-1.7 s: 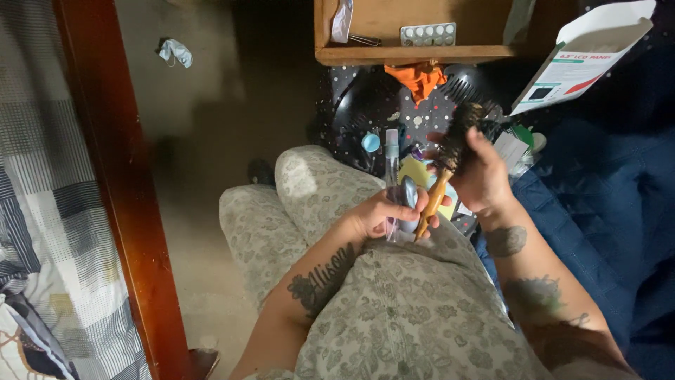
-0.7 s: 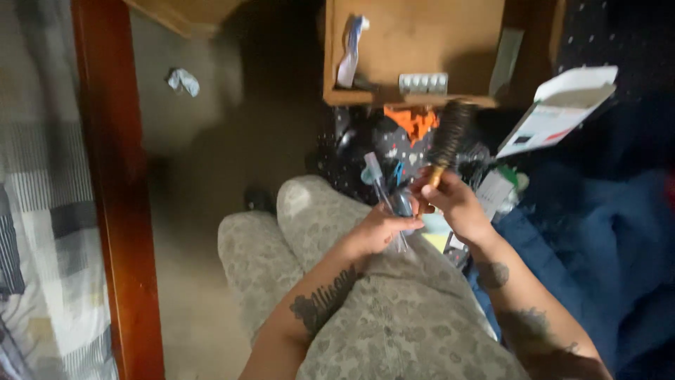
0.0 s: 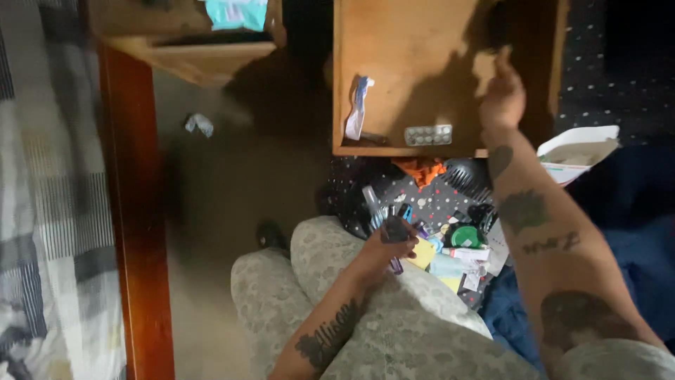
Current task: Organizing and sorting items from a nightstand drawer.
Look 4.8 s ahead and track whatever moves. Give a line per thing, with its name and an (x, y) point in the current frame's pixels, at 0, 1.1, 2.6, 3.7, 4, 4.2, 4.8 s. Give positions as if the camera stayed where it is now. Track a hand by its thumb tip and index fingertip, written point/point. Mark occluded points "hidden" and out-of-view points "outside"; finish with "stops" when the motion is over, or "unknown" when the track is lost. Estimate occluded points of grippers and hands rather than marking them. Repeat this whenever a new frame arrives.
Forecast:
round hairbrush with wooden handle: (500, 47) hidden (511, 100) stops
slim clear purple spray bottle: (381, 226) (351, 217) (339, 177) (371, 240) (369, 237) (369, 236) (356, 222)
silver-blue roll-on deodorant: (394, 227) (377, 229) (347, 191) (386, 233) (384, 232) (383, 232) (375, 225)
black curved hair comb clip: (467, 177) (467, 177) (459, 240) (442, 235) (432, 247) (431, 246) (416, 238)
black curved hair comb clip: (375, 183) (375, 183) (375, 183) (416, 239) (413, 249) (413, 248) (408, 240)
left hand: (412, 242)/(410, 228) (384, 243)/(381, 224) (362, 203)/(348, 190) (404, 253)/(393, 230) (399, 247)/(393, 230) (399, 248)/(394, 232) (396, 237)/(382, 223)
right hand: (506, 70)/(503, 56) (455, 229)/(443, 216) (458, 238)/(449, 228) (441, 232)/(432, 224) (445, 233)/(425, 229) (449, 235)/(422, 233) (443, 226)/(435, 222)

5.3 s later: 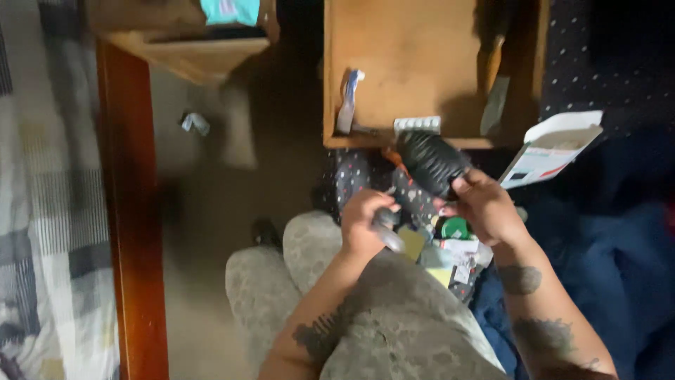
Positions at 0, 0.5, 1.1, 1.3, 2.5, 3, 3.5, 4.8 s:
slim clear purple spray bottle: (388, 236) (369, 197) (348, 189) (354, 188) (330, 197) (330, 191) (327, 196) (337, 189)
silver-blue roll-on deodorant: (386, 218) (380, 200) (360, 194) (364, 198) (347, 206) (349, 205) (346, 207) (355, 202)
black curved hair comb clip: (432, 163) (450, 36) (473, 33) (451, 35) stops
black curved hair comb clip: (426, 165) (447, 42) hidden hidden hidden hidden hidden hidden
blue clothespin: (397, 207) (397, 207) (397, 207) (397, 207) (445, 101) (452, 85) stops
left hand: (397, 216)/(392, 205) (398, 209)/(389, 200) (372, 202)/(365, 188) (369, 202)/(364, 184) (359, 207)/(351, 193) (356, 202)/(352, 188) (355, 201)/(347, 188) (363, 201)/(355, 188)
right hand: (456, 182)/(443, 179) (453, 64)/(456, 66) (467, 50)/(492, 25) (447, 140)/(447, 137) (455, 105)/(467, 90) (402, 189)/(397, 189) (381, 212)/(379, 194) (599, 130)/(587, 126)

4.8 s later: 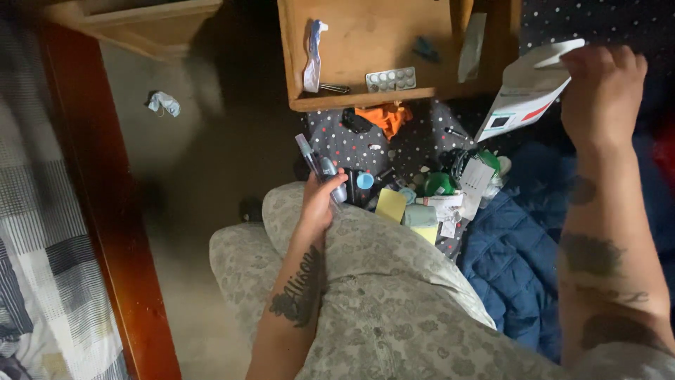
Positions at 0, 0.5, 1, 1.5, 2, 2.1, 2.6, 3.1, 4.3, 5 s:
slim clear purple spray bottle: (313, 167) (309, 168) (301, 172) (305, 162) (302, 153) (301, 150) (299, 146) (295, 157) (369, 149) (369, 149)
silver-blue roll-on deodorant: (333, 179) (332, 181) (329, 180) (341, 173) (344, 167) (344, 165) (341, 170) (329, 169) (348, 177) (359, 164)
black rectangular lipstick case: (351, 186) (351, 186) (352, 135) (354, 63) outside outside hidden hidden (280, 21) (280, 21)
orange cloth: (385, 118) (385, 118) (385, 118) (385, 118) (385, 118) (385, 118) (385, 118) (385, 118) (416, 212) (386, 197)
left hand: (342, 177)/(333, 164) (329, 170)/(331, 158) (327, 179)/(330, 156) (344, 176)/(342, 152) (346, 169)/(345, 145) (347, 167)/(346, 142) (348, 164)/(347, 149) (337, 165)/(336, 154) (358, 175)/(353, 159) (363, 192)/(365, 188)
right hand: (584, 78)/(571, 75) (423, 188)/(415, 170) (359, 208)/(348, 179) (358, 93)/(361, 37) (322, 19)/outside (318, 17)/outside (358, 27)/outside (391, 137)/(401, 130) (418, 201)/(415, 191) (408, 210)/(402, 176)

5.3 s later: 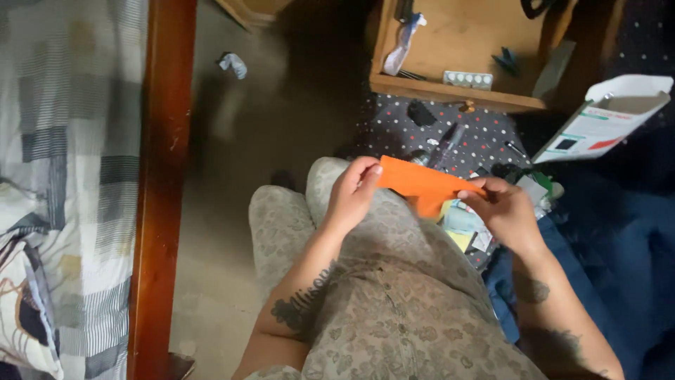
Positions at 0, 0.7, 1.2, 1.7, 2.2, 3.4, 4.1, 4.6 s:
slim clear purple spray bottle: (444, 148) (444, 148) (444, 148) (444, 148) (444, 148) hidden (452, 157) (383, 168)
silver-blue roll-on deodorant: (418, 159) (418, 159) (418, 159) (418, 159) (418, 159) hidden (402, 169) (386, 178)
orange cloth: (427, 187) (369, 228) (372, 212) (369, 208) (393, 184) hidden hidden hidden
left hand: (379, 170)/(379, 166) (336, 258)/(340, 254) (332, 214)/(334, 210) (364, 223)/(362, 213) (379, 178)/(398, 173) (416, 181)/(413, 173) (408, 177)/(398, 152) (393, 178)/(394, 160)
right hand: (462, 196)/(459, 188) (425, 254)/(411, 247) (410, 210)/(414, 198) (391, 231)/(393, 205) (386, 216)/(390, 184) (470, 150)/(462, 157) (443, 164)/(446, 168) (498, 159)/(506, 146)

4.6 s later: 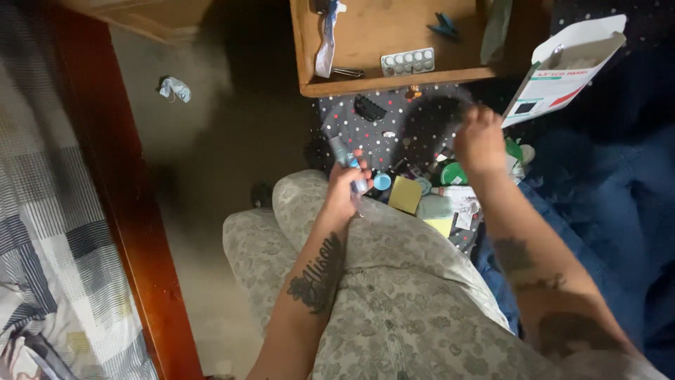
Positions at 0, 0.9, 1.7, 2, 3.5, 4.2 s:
small black and silver tube: (464, 114) hidden (437, 64) (438, 63) (430, 61) (430, 61)
round green tin: (455, 174) (455, 174) (455, 174) (455, 174) (493, 150) (474, 135)
round green tin: (513, 151) (513, 151) hidden hidden hidden (505, 179)
right hand: (465, 128)/(470, 113) (398, 168)/(393, 164) (447, 63)/(438, 52) (441, 59)/(442, 51) (490, 153)/(511, 150) (498, 133)/(492, 138)

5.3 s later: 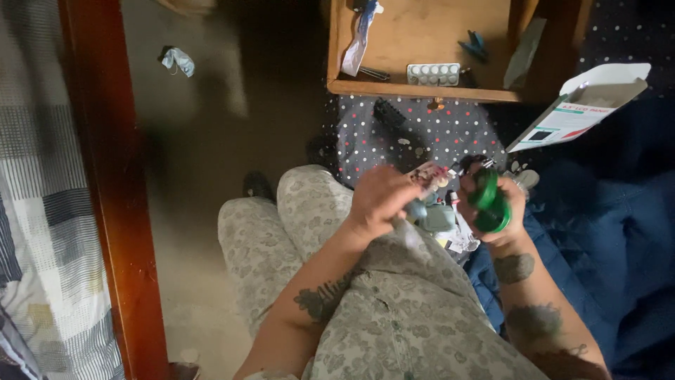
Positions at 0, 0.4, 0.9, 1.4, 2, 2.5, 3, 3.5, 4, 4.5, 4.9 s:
slim clear purple spray bottle: (411, 239) (411, 232) (374, 169) (376, 171) (392, 116) (400, 111) (399, 115) (408, 143) (417, 159) (415, 167) (411, 167)
silver-blue roll-on deodorant: (392, 200) (404, 216) (383, 164) (387, 169) (405, 106) (415, 105) (412, 106) (421, 137) (434, 149) (444, 141) (443, 134)
round green tin: (484, 190) (470, 189) outside outside outside stops
round green tin: (493, 215) (489, 211) outside outside outside hidden outside stops
small pink picture card with white back: (427, 177) (428, 173) (414, 168) (419, 170) (432, 75) (440, 74) (433, 78) (472, 116) (535, 112) (581, 52) hidden
left hand: (420, 196)/(414, 183) (413, 191)/(413, 192) (401, 179)/(395, 162) (404, 179)/(395, 162) (423, 94)/(415, 90) (430, 89)/(424, 85) (425, 95)/(419, 86) (428, 123)/(425, 115) (423, 129)/(439, 114) (433, 150)/(447, 133) (423, 137)/(441, 129)
right hand: (497, 175)/(478, 174) (484, 170)/(452, 168) (472, 7)/(463, 18) outside (470, 1)/outside (458, 13)/outside (467, 16)/(474, 20) (482, 133)/(485, 132) (551, 138)/(554, 129) (619, 41)/(583, 46) (588, 42)/(578, 44)

